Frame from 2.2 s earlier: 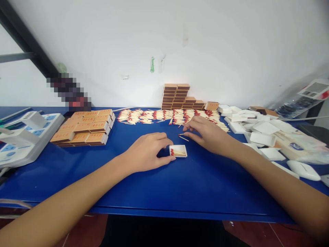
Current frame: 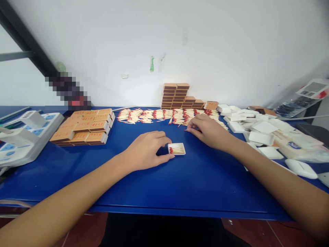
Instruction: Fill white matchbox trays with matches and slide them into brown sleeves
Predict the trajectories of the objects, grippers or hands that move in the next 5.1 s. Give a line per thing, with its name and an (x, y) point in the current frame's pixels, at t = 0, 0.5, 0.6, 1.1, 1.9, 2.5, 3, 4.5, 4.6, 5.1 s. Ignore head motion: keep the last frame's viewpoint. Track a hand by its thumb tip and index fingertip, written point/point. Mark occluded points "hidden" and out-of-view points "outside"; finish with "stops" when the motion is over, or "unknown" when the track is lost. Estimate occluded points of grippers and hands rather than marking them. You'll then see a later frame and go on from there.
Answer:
red-tipped match: (186, 126) (187, 126) (187, 127) (174, 144) hidden hidden hidden hidden hidden hidden
red-tipped match: hidden hidden hidden hidden hidden hidden hidden (188, 126) (187, 128) (175, 141)
right hand: (188, 129)/(189, 130) (189, 126)/(192, 128) (189, 126)/(192, 129) (177, 142)/(179, 146) (189, 126)/(190, 128) (189, 127)/(191, 130) (189, 129)/(192, 132) (190, 126)/(192, 129) (190, 127)/(191, 130) (180, 138)/(181, 142)

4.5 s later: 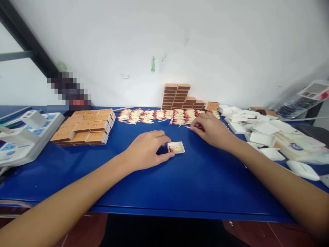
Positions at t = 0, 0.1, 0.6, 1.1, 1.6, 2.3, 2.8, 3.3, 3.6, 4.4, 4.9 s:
red-tipped match: (189, 127) (188, 129) (176, 142) hidden hidden hidden hidden hidden hidden hidden hidden
pinch of red-tipped matches: hidden hidden hidden hidden (210, 134) (208, 134) (200, 134) (177, 145) (177, 145) hidden hidden
right hand: (191, 127)/(193, 129) (191, 127)/(192, 131) (181, 139)/(182, 143) (203, 125)/(204, 129) (213, 132)/(213, 134) (209, 134)/(210, 135) (197, 134)/(201, 136) (179, 143)/(180, 146) (184, 143)/(183, 146) (216, 136)/(220, 136) (211, 130)/(216, 134)

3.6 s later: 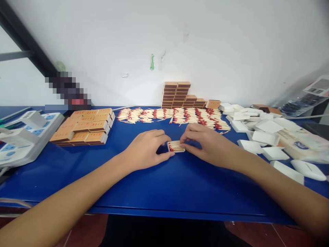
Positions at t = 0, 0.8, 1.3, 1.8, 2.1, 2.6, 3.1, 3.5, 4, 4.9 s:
red-tipped match: (219, 134) (218, 134) (217, 128) (208, 141) (208, 141) (208, 141) (206, 141) (182, 144) hidden hidden
red-tipped match: hidden hidden (228, 137) (228, 137) (225, 136) (208, 138) (206, 141) (182, 143) hidden hidden
right hand: (183, 143)/(182, 146) (216, 135)/(220, 135) (210, 129)/(216, 133) (225, 134)/(228, 135) (223, 136)/(233, 139) (207, 138)/(216, 141) (203, 143)/(210, 144) (184, 144)/(189, 146) (209, 135)/(216, 136) (207, 133)/(206, 133)

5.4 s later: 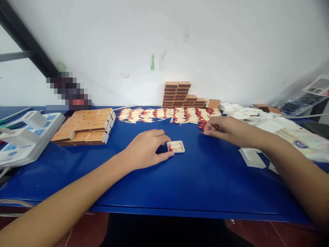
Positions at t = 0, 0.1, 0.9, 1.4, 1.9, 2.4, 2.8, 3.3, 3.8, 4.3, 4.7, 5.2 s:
pinch of red-tipped matches: (205, 133) (194, 136) hidden hidden hidden hidden hidden hidden hidden hidden hidden hidden
pinch of red-tipped matches: hidden hidden hidden (207, 133) (205, 134) (179, 147) (180, 147) hidden hidden hidden hidden hidden
red-tipped match: hidden hidden hidden hidden hidden hidden hidden (203, 134) (202, 134) (185, 139) (181, 144) (180, 146)
right hand: (201, 132)/(206, 135) (192, 136)/(196, 139) (206, 126)/(213, 130) (207, 132)/(212, 135) (203, 134)/(210, 137) (182, 150)/(186, 152) (180, 147)/(183, 150) (208, 128)/(215, 132) (199, 134)/(208, 137) (188, 139)/(192, 142) (185, 143)/(187, 144) (188, 140)/(189, 142)

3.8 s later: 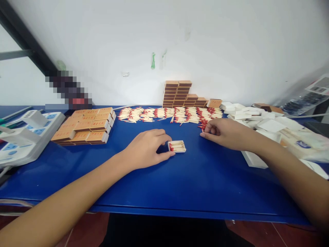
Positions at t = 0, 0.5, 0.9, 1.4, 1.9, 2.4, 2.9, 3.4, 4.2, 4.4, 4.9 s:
red-tipped match: (203, 133) (186, 139) (181, 144) (181, 145) hidden hidden hidden hidden hidden hidden hidden
pinch of red-tipped matches: hidden hidden hidden hidden (207, 130) (206, 131) (206, 131) (204, 132) (199, 137) (198, 137) (196, 137)
right hand: (199, 134)/(209, 137) (189, 138)/(193, 142) (185, 142)/(188, 144) (189, 140)/(190, 142) (211, 130)/(212, 131) (210, 129)/(207, 132) (208, 131)/(212, 133) (206, 132)/(208, 135) (206, 136)/(209, 139) (202, 137)/(208, 140) (197, 138)/(203, 139)

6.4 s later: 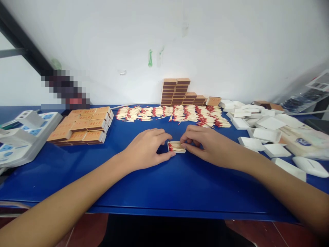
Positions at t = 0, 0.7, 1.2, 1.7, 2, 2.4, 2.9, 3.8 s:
pinch of red-tipped matches: hidden hidden hidden (209, 128) (208, 130) (206, 130) (197, 136) (177, 147)
right hand: (182, 144)/(183, 147) (178, 147)/(182, 148) (208, 126)/(216, 127) (210, 129)/(214, 131) (209, 130)/(212, 131) (205, 130)/(211, 132) unknown

